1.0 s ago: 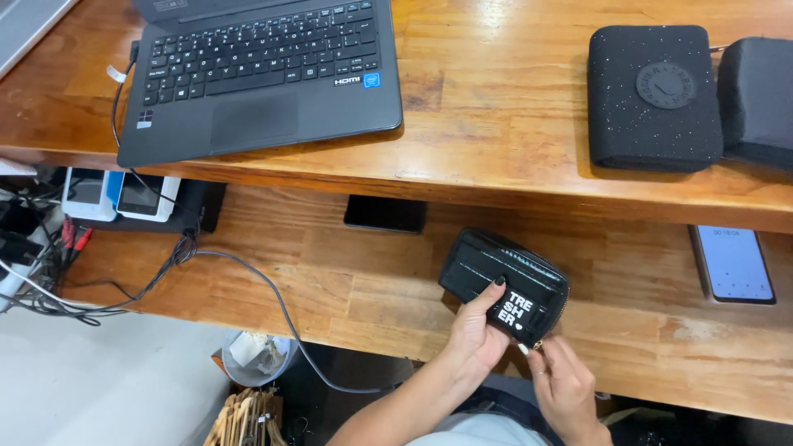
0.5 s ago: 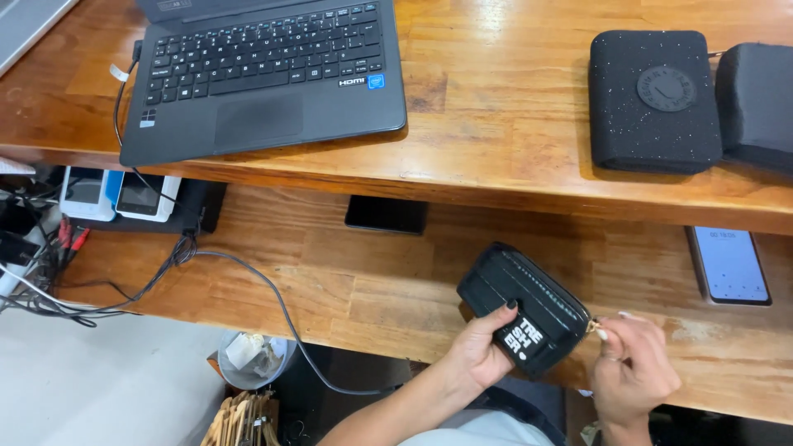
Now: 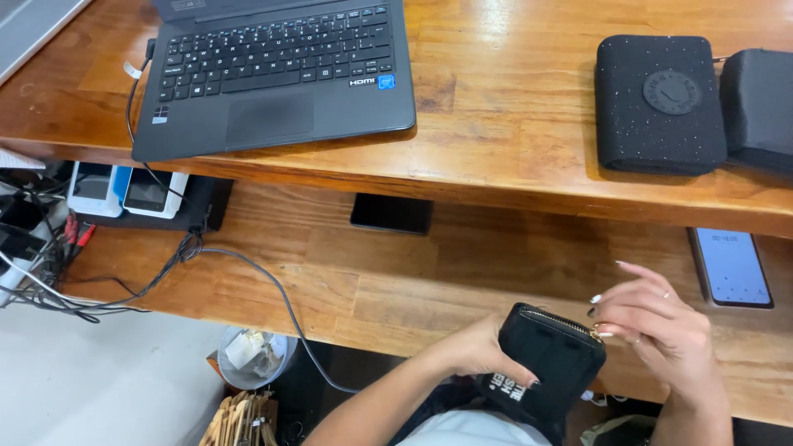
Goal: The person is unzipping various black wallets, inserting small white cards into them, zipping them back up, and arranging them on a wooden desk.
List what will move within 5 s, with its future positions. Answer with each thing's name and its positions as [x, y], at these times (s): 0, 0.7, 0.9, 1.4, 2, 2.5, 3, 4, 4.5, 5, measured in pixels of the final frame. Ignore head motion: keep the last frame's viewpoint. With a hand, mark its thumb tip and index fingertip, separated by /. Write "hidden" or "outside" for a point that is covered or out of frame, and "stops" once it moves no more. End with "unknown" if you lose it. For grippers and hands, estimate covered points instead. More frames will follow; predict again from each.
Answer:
glossy black TRESHER wallet: [545, 365] [538, 342] [575, 291] [508, 102] stops
black speckled wallet with round emblem: [659, 104] [659, 104] [659, 104] [659, 104] [567, 305] [526, 334] [496, 315] [527, 317] [545, 330] [540, 321]
small white card: hidden hidden hidden hidden hidden hidden hidden hidden [541, 345] [560, 350]
left hand: [532, 386]/[538, 357] [545, 342]/[513, 269] [566, 383]/[549, 295] [473, 153]/[527, 103] [549, 314]/[542, 273] [518, 340]/[527, 310] [489, 297]/[497, 284] [517, 298]/[495, 255] [538, 338]/[498, 254] [543, 323]/[502, 252]
right hand: [598, 331]/[594, 326] [565, 357]/[592, 288] [604, 299]/[628, 237] [581, 199]/[652, 118] [588, 370]/[564, 352] [564, 315]/[547, 277] [579, 307]/[581, 299] [528, 407]/[528, 330] [529, 381]/[555, 316] [545, 394]/[587, 346]

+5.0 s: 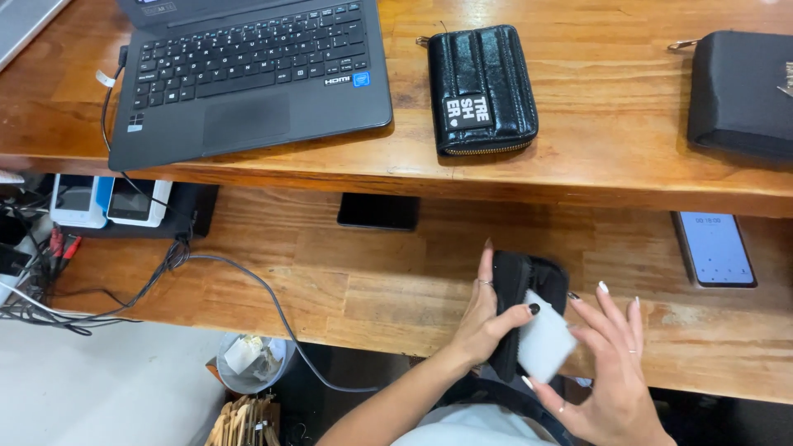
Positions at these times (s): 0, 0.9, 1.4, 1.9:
black speckled wallet with round emblem: [527, 310] [530, 311] [536, 305] [505, 282]
small white card: [545, 337] [658, 315] stops
left hand: [528, 311]/[487, 243] [509, 295]/[493, 241] [532, 305]/[495, 254] [501, 281]/[501, 270]
right hand: [534, 381]/[572, 332] [534, 384]/[539, 310] [562, 332]/[606, 288] [517, 353]/[554, 314]

